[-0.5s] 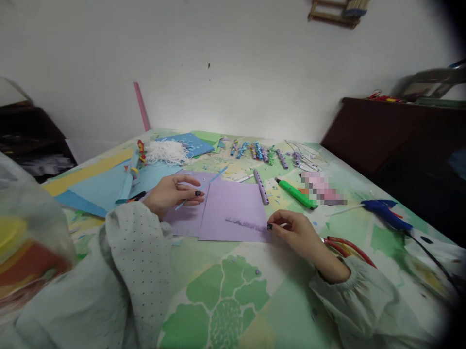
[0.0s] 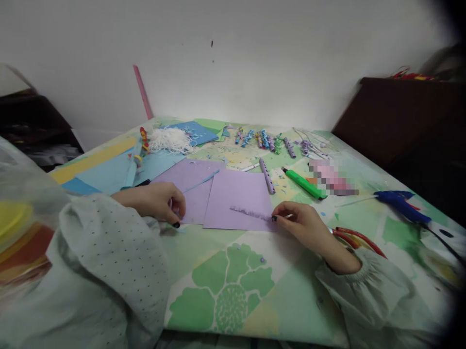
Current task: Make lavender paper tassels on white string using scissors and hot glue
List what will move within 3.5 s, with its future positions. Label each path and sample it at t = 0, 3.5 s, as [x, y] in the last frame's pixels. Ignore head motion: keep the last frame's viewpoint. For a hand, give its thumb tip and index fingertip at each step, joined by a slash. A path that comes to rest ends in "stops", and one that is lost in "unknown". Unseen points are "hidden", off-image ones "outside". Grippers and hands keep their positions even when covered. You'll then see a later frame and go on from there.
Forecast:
scissors with yellow and red handles: [352, 238] [298, 212]
right hand: [278, 217]/[273, 219] [297, 216]/[299, 209]

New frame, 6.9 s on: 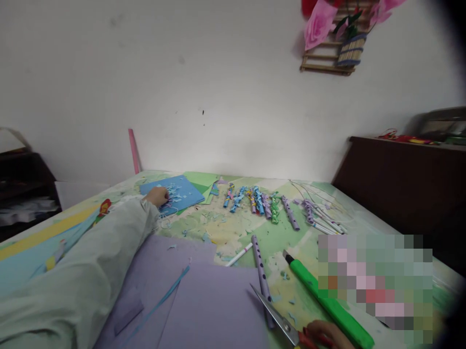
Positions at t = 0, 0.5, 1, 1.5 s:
scissors with yellow and red handles: hidden hidden [297, 343] outside
small lavender paper piece: hidden hidden [206, 183] [251, 324]
left hand: [174, 197]/[173, 193] [169, 180]/[167, 178] [208, 179]/[206, 177] [255, 336]/[247, 312]

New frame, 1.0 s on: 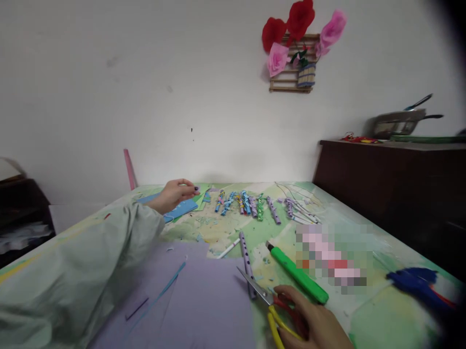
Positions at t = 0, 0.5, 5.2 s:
scissors with yellow and red handles: [274, 306] [288, 305] hidden
small lavender paper piece: [197, 190] [226, 278] hidden
left hand: [198, 186]/[196, 186] [229, 284]/[224, 271] [169, 212]/[167, 209]
right hand: [287, 330]/[273, 300] [284, 320]/[279, 294] unknown

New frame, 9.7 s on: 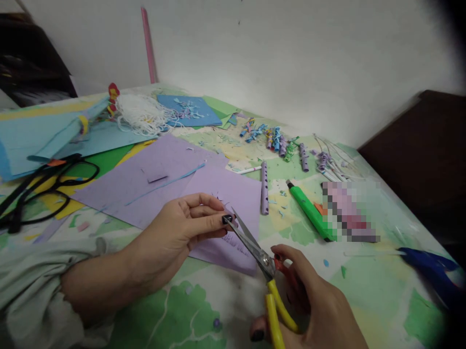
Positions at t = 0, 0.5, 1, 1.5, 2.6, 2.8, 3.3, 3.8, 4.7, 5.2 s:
scissors with yellow and red handles: [272, 275] [269, 273] [270, 272] [270, 270] [278, 280] [276, 280] [277, 279] [275, 280] [274, 279] [292, 258]
small lavender paper piece: [229, 211] [228, 215] [229, 217] [228, 217] [228, 214] [228, 214] [229, 214] [229, 215] [226, 223] [232, 282]
left hand: [233, 218]/[223, 210] [239, 226]/[227, 218] [236, 227]/[225, 217] [234, 225]/[225, 217] [225, 219]/[226, 215] [224, 219]/[228, 215] [226, 217]/[226, 214] [227, 220]/[227, 216] [225, 223]/[228, 220] [193, 208]/[198, 211]
right hand: [260, 307]/[273, 253] [252, 307]/[271, 250] [253, 301]/[270, 255] [253, 298]/[272, 258] [266, 319]/[271, 279] [268, 318]/[269, 279] [276, 317]/[268, 276] [268, 316]/[267, 281] [262, 318]/[265, 285] [278, 277]/[284, 251]

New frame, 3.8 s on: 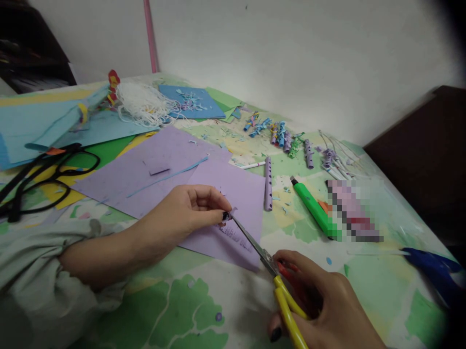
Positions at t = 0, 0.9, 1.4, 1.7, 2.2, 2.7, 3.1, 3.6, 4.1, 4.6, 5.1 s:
scissors with yellow and red handles: [278, 276] [277, 276] [297, 255] [300, 250] [298, 253] [294, 265] [288, 266] [284, 269] [283, 273] [280, 269] [279, 267]
small lavender paper piece: [232, 210] [229, 218] [235, 276] [234, 265] [232, 245] [230, 225] [229, 210] [230, 202] [235, 215] stops
left hand: [231, 215]/[231, 211] [229, 218]/[232, 216] [196, 202]/[201, 205] [234, 262]/[237, 266] [236, 258]/[235, 270] [236, 228]/[243, 228] [235, 215]/[232, 210] [230, 208]/[230, 201] [239, 219]/[240, 214] [239, 222]/[240, 219] [239, 222]/[238, 218]
right hand: [271, 312]/[270, 277] [265, 313]/[268, 281] [281, 274]/[287, 248] [288, 263]/[292, 241] [283, 270]/[290, 245] [277, 287]/[284, 256] [268, 293]/[280, 264] [276, 295]/[279, 266] [265, 301]/[278, 255] [260, 294]/[280, 251] [265, 288]/[283, 248]

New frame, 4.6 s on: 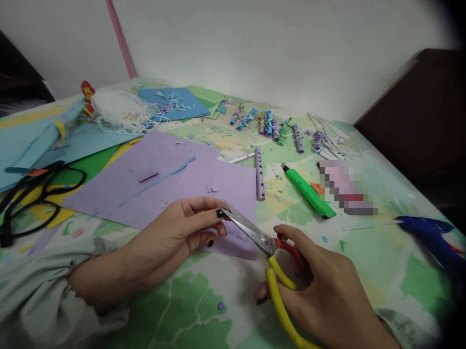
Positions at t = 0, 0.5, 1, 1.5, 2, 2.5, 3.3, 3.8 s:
scissors with yellow and red handles: [274, 253] [273, 252] [272, 250] [276, 245] [295, 217] [300, 224] [305, 239] [305, 239]
blue hot glue gun: [431, 237] [431, 237] [431, 237] [431, 237] [431, 237] [431, 237] [444, 223] [451, 215]
small lavender paper piece: [226, 212] [226, 212] [226, 212] [227, 211] [228, 241] [225, 253] hidden hidden
left hand: [228, 215]/[229, 212] [228, 215]/[228, 211] [227, 214]/[225, 211] [226, 213]/[228, 211] [233, 234]/[228, 239] [231, 258]/[226, 258] [230, 258]/[226, 260] [216, 244]/[220, 249]
right hand: [258, 279]/[274, 237] [262, 273]/[277, 234] [262, 272]/[275, 233] [264, 265]/[280, 230] [296, 229]/[303, 216] [310, 228]/[306, 220] unknown

